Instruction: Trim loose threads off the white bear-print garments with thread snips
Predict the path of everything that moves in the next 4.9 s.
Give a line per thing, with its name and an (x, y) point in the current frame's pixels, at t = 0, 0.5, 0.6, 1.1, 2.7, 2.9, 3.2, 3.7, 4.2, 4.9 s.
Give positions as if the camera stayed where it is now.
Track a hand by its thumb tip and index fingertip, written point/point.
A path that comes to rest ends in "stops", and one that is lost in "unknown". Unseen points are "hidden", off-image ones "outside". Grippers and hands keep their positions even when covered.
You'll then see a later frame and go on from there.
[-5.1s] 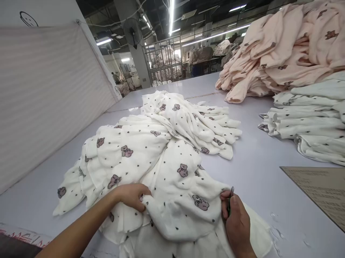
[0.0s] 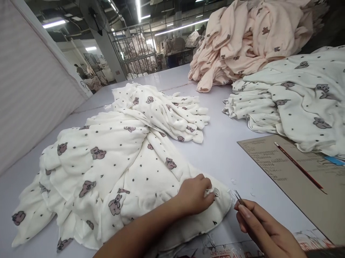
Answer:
green thread snips: (239, 199) (206, 201) (208, 198) (209, 203) hidden (201, 211) (200, 214) (220, 204) (229, 200) (220, 201)
left hand: (215, 197)/(212, 193) (186, 178)/(183, 183) (181, 175)/(178, 181) (189, 190)/(185, 193) (180, 212)/(192, 208) (185, 209)/(193, 212) (188, 209)/(194, 213) (81, 152)/(83, 153) (126, 168)/(124, 159) (187, 189)/(185, 198)
right hand: (236, 209)/(239, 225) (195, 197)/(195, 196) (196, 193)/(196, 196) (194, 198)/(197, 193) unknown

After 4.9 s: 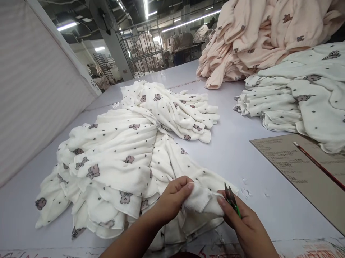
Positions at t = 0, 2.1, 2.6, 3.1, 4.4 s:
green thread snips: (232, 200) hidden hidden (261, 199) (220, 197)
left hand: (197, 185)/(194, 195) (203, 205)/(208, 209) (201, 214)/(209, 210) (212, 188)/(210, 181) (190, 192)/(191, 199)

